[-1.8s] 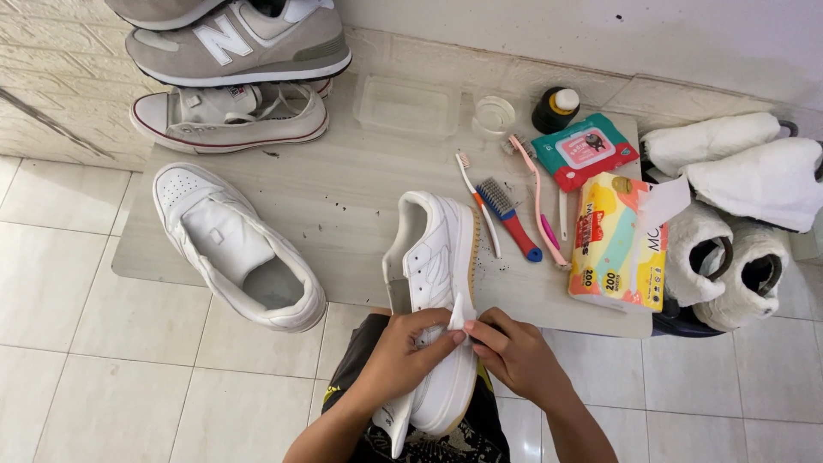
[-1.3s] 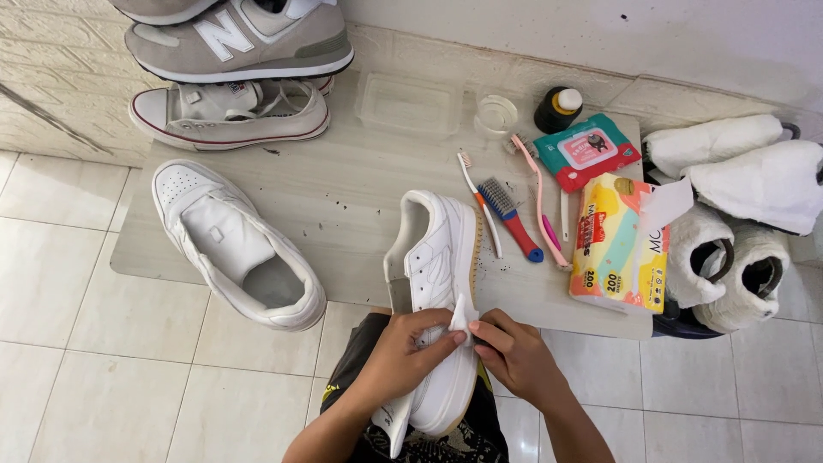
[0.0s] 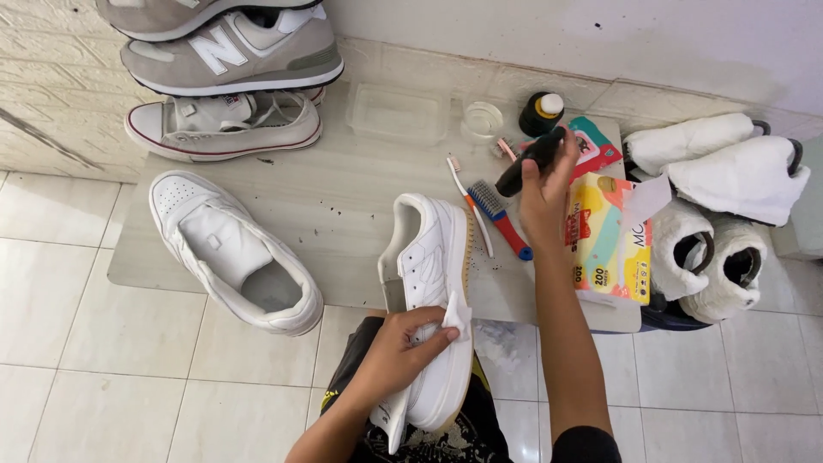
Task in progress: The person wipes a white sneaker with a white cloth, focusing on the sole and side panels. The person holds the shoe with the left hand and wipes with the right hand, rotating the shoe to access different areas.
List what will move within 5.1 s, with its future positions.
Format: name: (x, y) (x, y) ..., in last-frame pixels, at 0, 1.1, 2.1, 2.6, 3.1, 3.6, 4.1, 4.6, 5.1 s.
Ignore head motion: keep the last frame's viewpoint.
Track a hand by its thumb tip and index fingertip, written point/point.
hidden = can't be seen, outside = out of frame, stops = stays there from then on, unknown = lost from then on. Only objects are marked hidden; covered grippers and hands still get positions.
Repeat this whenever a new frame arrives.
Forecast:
white sneaker with gum sole: (430, 309) (440, 306) (428, 307) (421, 300) (428, 293) (438, 293) stops
small white cloth: (455, 315) (471, 327) (457, 319) (450, 322) (499, 402) (482, 421) (471, 439) stops
black spray bottle: (530, 162) (510, 165) stops
left hand: (456, 328)/(440, 346) (460, 337)/(456, 347) (442, 327)/(440, 304) (440, 323)/(451, 320) (459, 351)/(455, 326) (469, 342)/(472, 323) stops
right hand: (531, 158)/(563, 127) (470, 335)/(476, 331) (458, 318)/(455, 324) (444, 313)/(434, 316) (502, 401)/(494, 401) (481, 417)/(488, 418) (485, 436)/(477, 442) (476, 446)/(475, 442) (488, 439)/(475, 439)

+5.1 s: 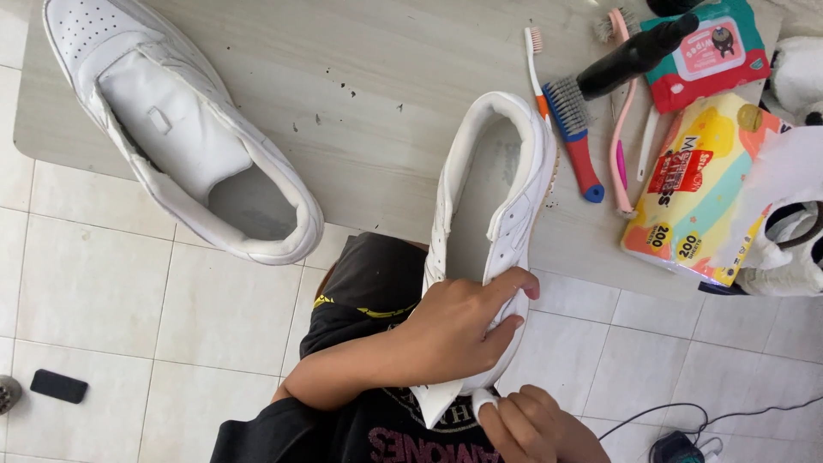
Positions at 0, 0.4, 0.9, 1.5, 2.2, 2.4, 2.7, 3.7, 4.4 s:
small white cloth: (484, 401) (472, 404) (480, 402) (479, 399) (479, 397) (471, 403) (483, 396) (481, 392) (461, 404)
left hand: (512, 317)/(527, 295) (511, 319)/(528, 298) (514, 317)/(529, 297) (492, 310)/(494, 289) (491, 311)/(494, 294) (491, 311)/(493, 293) (491, 308)/(493, 289) stops
right hand: (502, 405)/(488, 404) (483, 410)/(474, 409) (494, 409)/(484, 405) (493, 391)/(484, 402) (494, 389)/(485, 400) (484, 404)/(478, 407) (494, 402)/(488, 398) (495, 383)/(485, 393) (496, 392)/(485, 403)

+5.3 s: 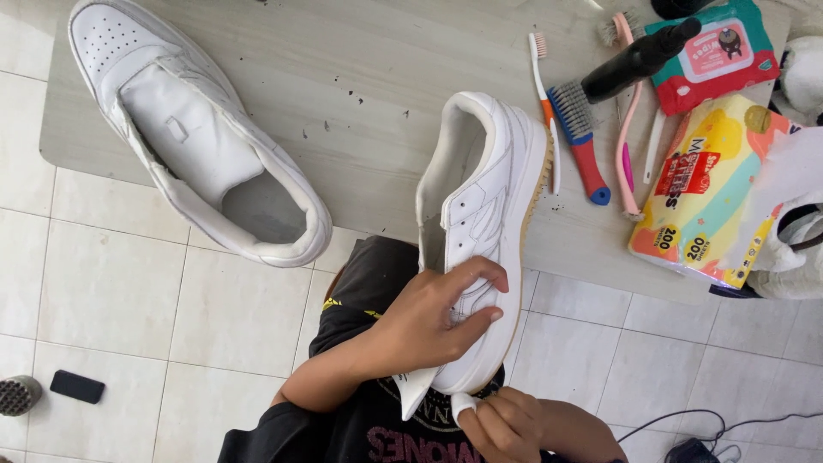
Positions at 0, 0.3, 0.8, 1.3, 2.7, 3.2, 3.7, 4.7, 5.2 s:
white sneaker with gum sole: (477, 243) (478, 243) (479, 242) (479, 244) (465, 246) (462, 252) (468, 250) (470, 242) (469, 243)
small white cloth: (463, 405) (464, 405) (466, 403) (473, 396) (576, 332) (522, 335) (510, 328) (490, 344) (479, 353)
left hand: (494, 309)/(498, 292) (496, 307)/(500, 289) (497, 307)/(501, 289) (495, 309)/(499, 291) (476, 298)/(478, 281) (468, 298)/(468, 280) (476, 300)/(478, 278) stops
right hand: (479, 398)/(464, 408) (479, 412)/(482, 424) (473, 395)/(468, 407) (466, 398)/(482, 398) (581, 341)/(563, 330) (516, 327)/(517, 336) (507, 314)/(497, 332) (490, 335)/(485, 352) (487, 354)/(480, 354)

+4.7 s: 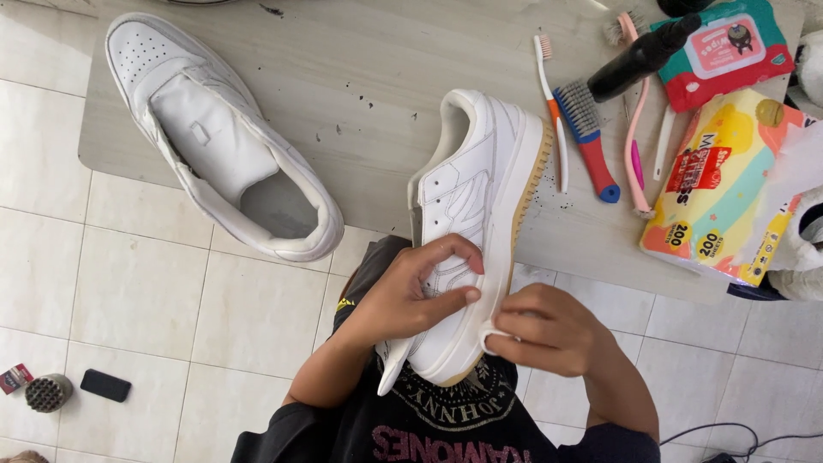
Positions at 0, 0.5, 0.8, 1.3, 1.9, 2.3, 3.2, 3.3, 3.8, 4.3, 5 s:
white sneaker with gum sole: (469, 237) (469, 238) (468, 239) (467, 243) (504, 290) (532, 304) (507, 253) (479, 232) (458, 191) (445, 184) (450, 178)
small white cloth: (491, 337) (480, 347) (478, 350) (477, 345) (602, 401) (604, 428) (560, 394) (549, 356) hidden hidden (523, 282)
left hand: (477, 288)/(479, 269) (476, 289)/(478, 275) (475, 291)/(477, 275) (474, 291)/(476, 275) (499, 361)/(477, 291) (504, 371)/(502, 287) (496, 278)/(505, 277) (483, 273)/(479, 264) (500, 320)/(568, 238) (505, 294)/(578, 276) (480, 196)/(477, 134)
right hand: (491, 328)/(486, 345) (489, 347)/(482, 348) (482, 358)/(482, 354) (485, 356)/(489, 350) (628, 400)/(591, 390) (595, 404)/(598, 418) (556, 381)/(561, 389) (545, 347)/(552, 349) (519, 292)/(534, 283) (532, 287)/(522, 279) (518, 280)/(522, 275)

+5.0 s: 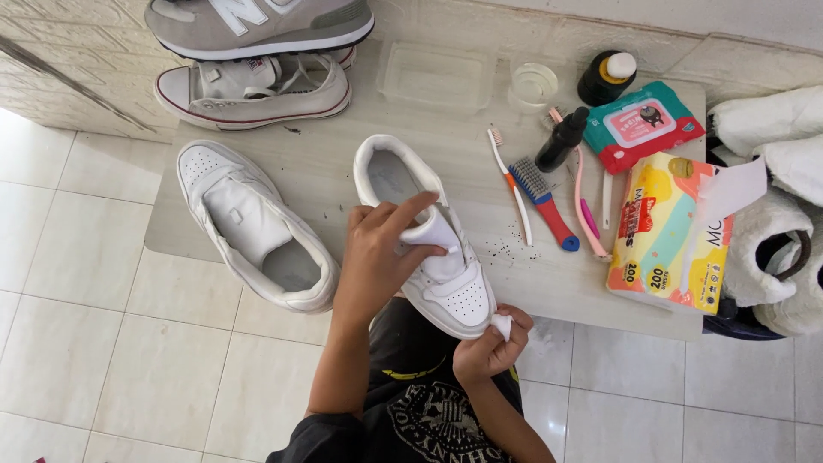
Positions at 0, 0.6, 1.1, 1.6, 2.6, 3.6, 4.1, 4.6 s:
white sneaker with gum sole: (424, 238) (425, 236) (423, 235) (422, 230) (420, 233) (412, 225) (405, 238) (405, 239)
small white cloth: (502, 325) (501, 323) (500, 321) (512, 325) (511, 310) (503, 349) (478, 351) (476, 361)
left hand: (444, 248)/(433, 202) (450, 272)/(433, 196) (410, 212)/(407, 215) (428, 239)/(419, 214) (461, 300)/(459, 298) (453, 304)/(458, 298) (446, 322)/(456, 322) (443, 320)/(461, 328)
right hand: (497, 324)/(500, 319) (495, 324)/(500, 317) (498, 320)/(496, 318) (509, 328)/(508, 324) (501, 313)/(507, 310) (497, 340)/(499, 350) (476, 365)/(475, 355) (468, 352)/(471, 366)

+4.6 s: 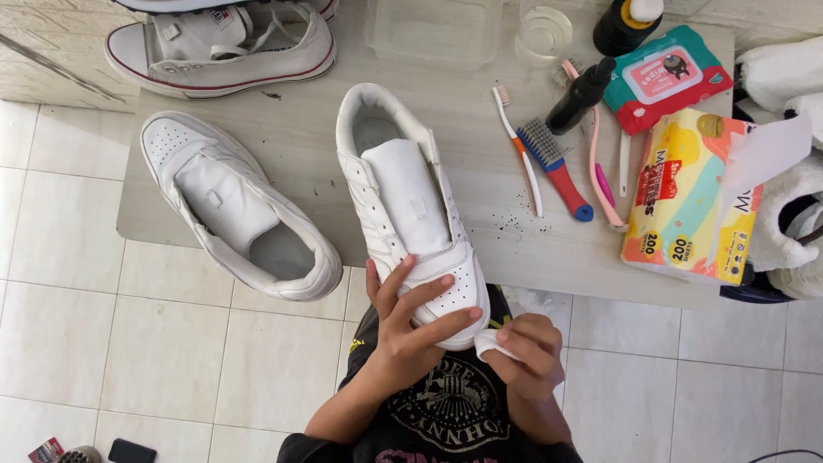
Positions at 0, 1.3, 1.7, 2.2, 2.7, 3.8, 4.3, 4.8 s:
small white cloth: (491, 343) (493, 327) (479, 345) (483, 335) (489, 335) (471, 358) (486, 336) (514, 312)
left hand: (455, 304)/(477, 313) (436, 311)/(459, 318) (442, 313)/(459, 319) (435, 311)/(458, 319) (446, 322)/(445, 315) (447, 320)/(452, 313) (456, 324)/(453, 314) (442, 314)/(451, 311)
right hand: (482, 335)/(486, 349) (485, 320)/(492, 332) (469, 349)/(478, 352) (478, 332)/(481, 341) (483, 331)/(488, 343) (461, 351)/(469, 364) (481, 332)/(485, 344) (516, 295)/(517, 319)

